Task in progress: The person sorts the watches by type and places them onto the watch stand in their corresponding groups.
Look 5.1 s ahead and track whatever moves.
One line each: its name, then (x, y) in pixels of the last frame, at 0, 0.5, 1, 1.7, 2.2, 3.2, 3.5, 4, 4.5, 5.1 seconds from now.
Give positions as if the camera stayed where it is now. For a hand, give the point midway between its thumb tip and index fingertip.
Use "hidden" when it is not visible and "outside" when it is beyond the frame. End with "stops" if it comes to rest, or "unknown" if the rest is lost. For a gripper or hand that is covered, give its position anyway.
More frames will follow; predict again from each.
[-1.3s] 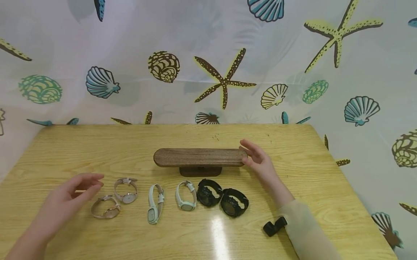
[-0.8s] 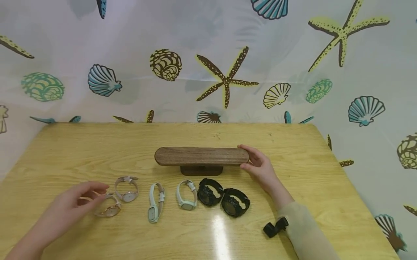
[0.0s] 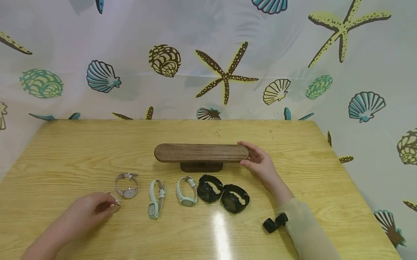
rose-gold round watch with pale strap: (114, 204) (107, 185) (128, 160) (152, 149) (157, 150) (158, 152) (159, 153) (162, 153) (172, 153) (185, 153)
left hand: (116, 201) (112, 182) (127, 155) (146, 141) (151, 144) (152, 151) (153, 151) (156, 151) (164, 151) (177, 150)

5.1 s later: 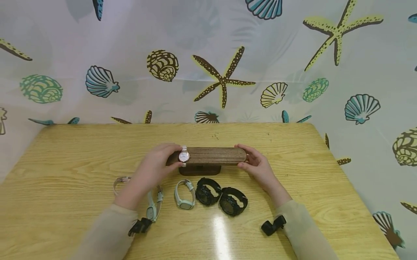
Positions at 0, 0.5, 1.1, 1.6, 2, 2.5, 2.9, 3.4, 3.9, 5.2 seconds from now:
rose-gold round watch with pale strap: (184, 156) (190, 156) (197, 156) stops
silver round watch with pale strap: (121, 185) (121, 185) (121, 185) (121, 185) (121, 185) (121, 185) (129, 192) (131, 190) (133, 187) (154, 151)
left hand: (175, 154) (181, 154) (187, 154) (189, 154) (167, 150) (130, 171) (128, 182) (128, 188) (132, 184) (148, 146)

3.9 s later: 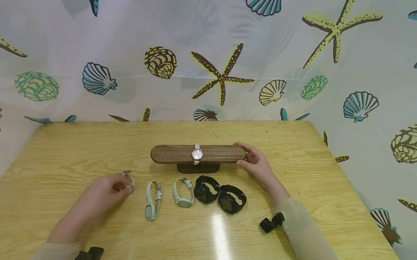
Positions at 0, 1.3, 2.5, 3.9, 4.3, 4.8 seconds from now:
silver round watch with pale strap: (129, 183) (152, 150) (154, 154) (167, 153) (176, 153) (184, 154)
left hand: (130, 182) (146, 144) (149, 152) (161, 152) (169, 153) (177, 152)

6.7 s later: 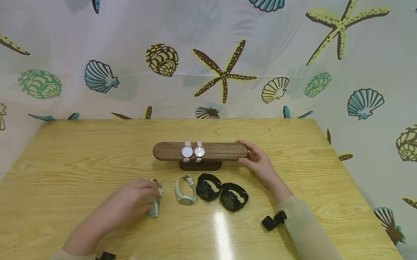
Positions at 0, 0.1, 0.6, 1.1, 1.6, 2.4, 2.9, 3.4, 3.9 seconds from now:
mint green square watch: (155, 201) (155, 201) (156, 209) (155, 186) (157, 143) (155, 149) (155, 150) (156, 151) (169, 151)
left hand: (151, 195) (150, 197) (151, 202) (150, 184) (151, 144) (150, 137) (150, 146) (152, 149) (163, 149)

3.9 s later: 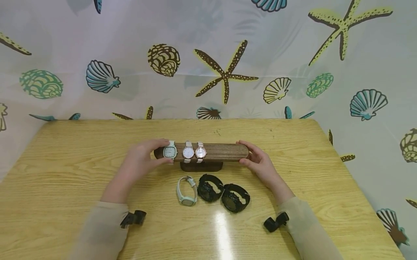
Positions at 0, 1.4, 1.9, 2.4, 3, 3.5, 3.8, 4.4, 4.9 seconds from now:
mint green square watch: (187, 192) (187, 192) (189, 197) (187, 192) (152, 140) (152, 148) (155, 152) stops
left hand: (164, 150) (183, 176) (180, 194) (178, 188) (150, 140) (146, 142) (149, 146) (150, 151) (152, 148)

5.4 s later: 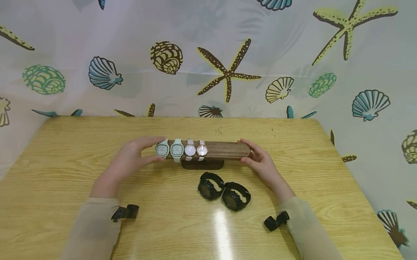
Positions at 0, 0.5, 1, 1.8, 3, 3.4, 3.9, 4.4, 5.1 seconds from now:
black sports watch: (211, 186) (211, 186) (211, 186) (211, 186) (211, 186) (211, 186) (208, 188) (204, 187) (233, 150)
right hand: (227, 147) (227, 146) (227, 147) (228, 146) (231, 146) (208, 171) (196, 184) (193, 184) (219, 151)

